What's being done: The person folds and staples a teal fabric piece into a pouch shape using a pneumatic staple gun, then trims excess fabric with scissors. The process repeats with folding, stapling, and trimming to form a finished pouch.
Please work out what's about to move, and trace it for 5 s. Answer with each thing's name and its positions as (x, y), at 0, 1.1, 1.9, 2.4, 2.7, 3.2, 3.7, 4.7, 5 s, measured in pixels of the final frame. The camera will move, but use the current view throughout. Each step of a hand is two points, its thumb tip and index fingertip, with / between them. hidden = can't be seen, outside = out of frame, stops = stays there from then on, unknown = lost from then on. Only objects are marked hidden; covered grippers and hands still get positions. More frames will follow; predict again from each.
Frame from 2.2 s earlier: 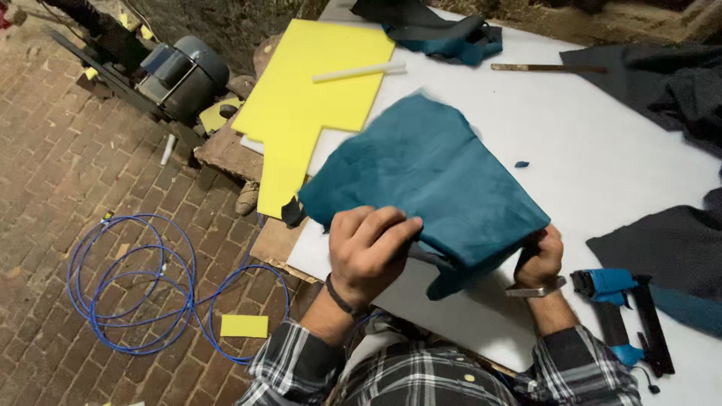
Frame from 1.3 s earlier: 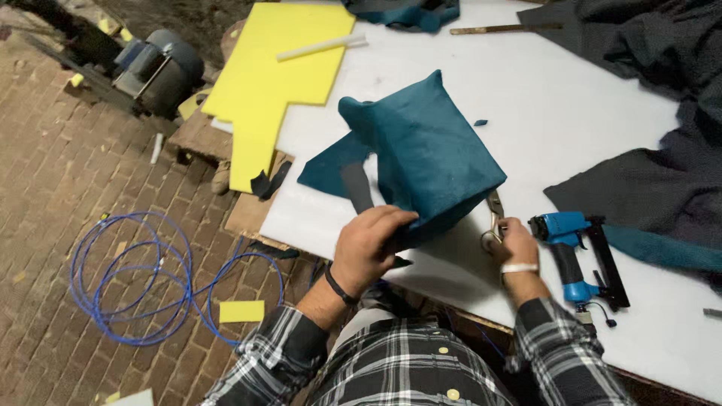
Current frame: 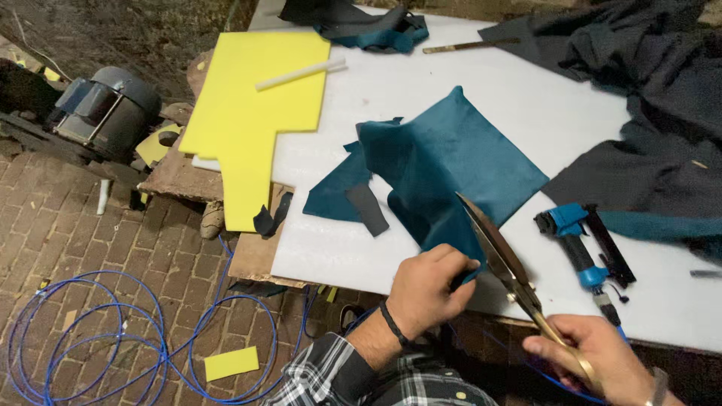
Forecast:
teal fabric pouch piece: (468, 169) (465, 156) (470, 181) (469, 188) (461, 183) (463, 185) (471, 188) (455, 169) (456, 175)
large brass-handled scissors: (521, 293) (431, 167) (476, 230) (539, 203) (482, 334) (470, 278) (443, 222) (529, 318) (509, 324)
teal and grey fabric offcut: (412, 197) (398, 203) (309, 257) stops
left hand: (473, 281)/(473, 268) (441, 293)/(443, 284) (420, 153)/(453, 109) (401, 214)/(418, 181) (385, 217)/(395, 207) (395, 217)/(391, 220) (380, 227)/(376, 226) (545, 207)/(547, 193) (532, 206)/(532, 208)
right hand: (525, 341)/(544, 348) (427, 192)/(466, 215) (455, 268)/(459, 281) (513, 248)/(522, 266) (488, 369)/(487, 369) (458, 316)/(468, 340) (429, 247)/(441, 275) (541, 352)/(523, 374) (541, 364)/(521, 391)

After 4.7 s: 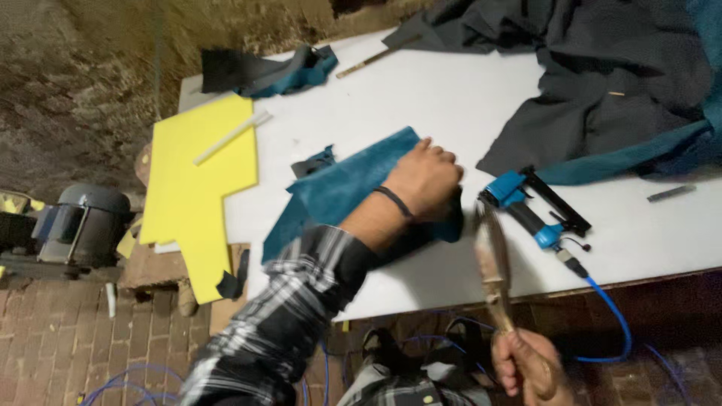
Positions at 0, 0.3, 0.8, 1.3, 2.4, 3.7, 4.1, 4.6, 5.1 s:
teal fabric pouch piece: (367, 186) (361, 194) (360, 192) (365, 191) (341, 217) (380, 235) (385, 242) (376, 240) (346, 243)
large brass-handled scissors: (498, 299) (478, 311) (487, 298) (487, 298) (477, 238) stops
left hand: (458, 194)/(457, 180) (444, 198)/(446, 199) (443, 204)/(446, 205) (439, 213)/(442, 216) (292, 216)/(284, 223) (374, 204)/(371, 187) (374, 208)/(368, 200) (415, 202)/(401, 191) (419, 199)/(410, 190)
right hand: (514, 330)/(506, 357) (514, 343)/(505, 376) (537, 314)/(526, 356) (534, 315)/(535, 356) (410, 226)/(411, 179) (406, 205)/(406, 192) (405, 207)/(408, 203) (433, 200)/(420, 186) (422, 198)/(418, 192)

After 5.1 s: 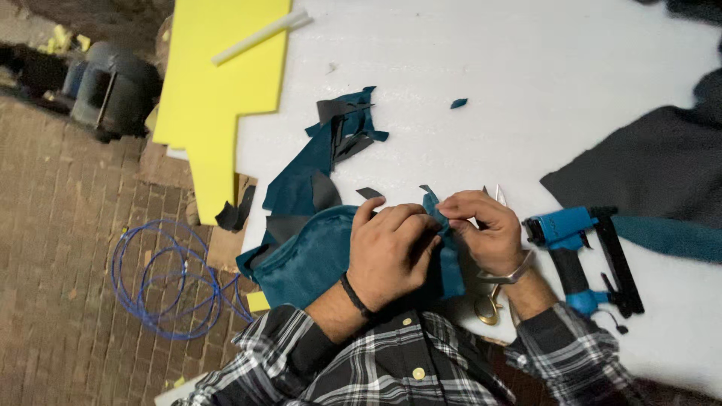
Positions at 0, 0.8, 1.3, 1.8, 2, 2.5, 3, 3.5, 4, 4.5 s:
teal fabric pouch piece: (336, 254) (350, 257) (342, 265) (456, 214) (463, 223) (429, 212) (399, 199) (393, 186) (401, 190) (378, 259)
blue pneumatic staple gun: (581, 257) (581, 257) (581, 257) (576, 246) (586, 250) (696, 298) (546, 287) (554, 273) (527, 269) (625, 228)
left hand: (437, 240)/(430, 225) (439, 222)/(432, 215) (451, 223)/(427, 220) (361, 208)/(366, 210) (378, 233)/(386, 217) (360, 204)/(371, 191) (358, 203)/(373, 189) (354, 194)/(371, 184) (363, 201)/(380, 189) (314, 170)/(333, 170)
right hand: (447, 219)/(445, 210) (450, 207)/(443, 218) (437, 212)/(437, 219) (544, 243)/(583, 214) (549, 252)/(606, 217) (605, 329)/(657, 308) (516, 341)/(540, 331) (526, 329)/(551, 303) (506, 332)/(517, 299) (589, 241)/(646, 215)

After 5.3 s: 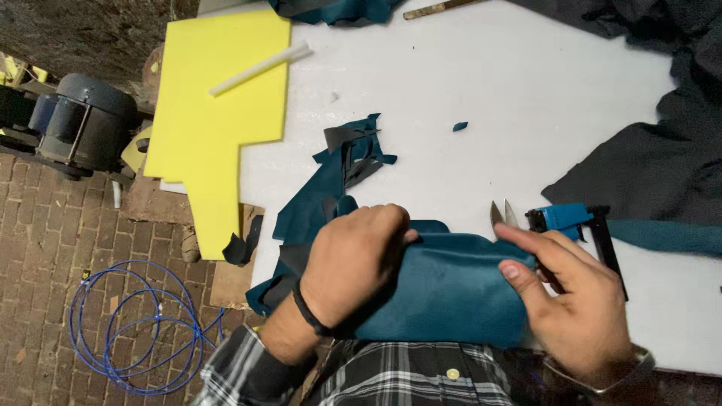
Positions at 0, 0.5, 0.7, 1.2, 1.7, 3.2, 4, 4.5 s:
teal fabric pouch piece: (446, 288) (438, 295) (435, 282) (422, 278) (428, 263) (439, 235) (433, 230) (437, 221)
blue pneumatic staple gun: (578, 239) hidden hidden hidden hidden (515, 203) (498, 226) (498, 238)
left hand: (417, 237)/(398, 230) (425, 284)/(394, 257) (423, 267)/(388, 254) (402, 255)/(391, 231) (447, 186)/(448, 176) (442, 134)/(446, 159) stops
right hand: (500, 263)/(499, 235) (518, 232)/(521, 232) (488, 185)/(501, 176) (436, 210)/(439, 187) (474, 155)/(470, 148) (528, 249)/(534, 226) (512, 278)/(520, 259) (499, 285)/(506, 261)

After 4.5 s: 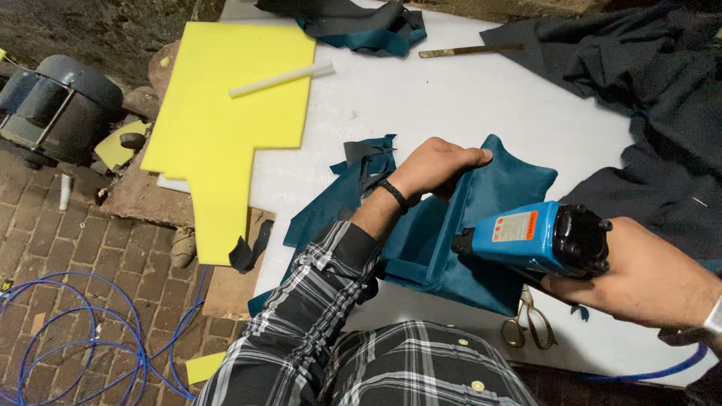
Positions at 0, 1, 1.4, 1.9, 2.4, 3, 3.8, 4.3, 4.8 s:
teal fabric pouch piece: (468, 231) (487, 218) (479, 234) (477, 240) (477, 240) (483, 241) (477, 231) (508, 280) (518, 248)
large brass-handled scissors: (528, 310) (528, 310) (528, 309) (518, 329) (426, 380) (429, 307) (538, 287) (548, 295) (548, 295)
blue pneumatic staple gun: (536, 245) (598, 276) stops
left hand: (486, 152)/(475, 178) (423, 198)/(416, 173) (412, 215)/(405, 201) (415, 221)/(400, 209) (415, 227)/(405, 224) (405, 233)/(403, 236) (418, 185)/(416, 175) (498, 208)/(488, 186) (505, 193)/(483, 179)
right hand: (539, 287)/(540, 267) (533, 296)/(541, 282) (509, 319)/(532, 300) (501, 319)/(535, 306) (425, 385)/(432, 394) (416, 347)/(427, 370) (520, 304)/(535, 309) (534, 207)/(542, 177) (514, 187)/(515, 169)

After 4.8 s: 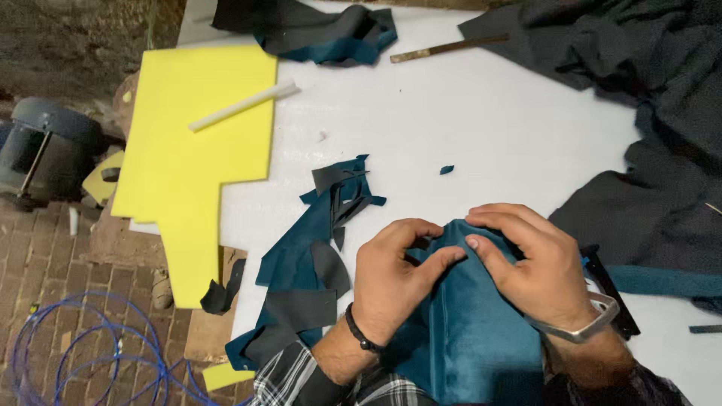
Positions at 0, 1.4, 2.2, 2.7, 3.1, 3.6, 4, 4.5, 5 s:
teal fabric pouch piece: (474, 316) (480, 306) (483, 306) (476, 307) (475, 296) (480, 302) (479, 303) (469, 307) (471, 302)
blue pneumatic staple gun: (607, 291) (607, 291) (607, 291) (607, 291) (607, 291) (580, 288) (632, 293) (611, 259) (619, 271)
left hand: (457, 252)/(436, 233) (483, 246)/(472, 226) (482, 222)/(478, 212) (446, 216)/(452, 218) (461, 227)/(428, 217) (465, 218)/(439, 220) (469, 220)/(438, 218) (474, 225)/(445, 222) (472, 225)/(447, 223)
right hand: (471, 240)/(472, 219) (536, 248)/(534, 232) (525, 230)/(524, 231) (501, 208)/(498, 195) (478, 190)/(469, 179) (539, 301)/(589, 282) (599, 319)/(625, 311) (585, 317)/(604, 313) (600, 333)/(619, 322)

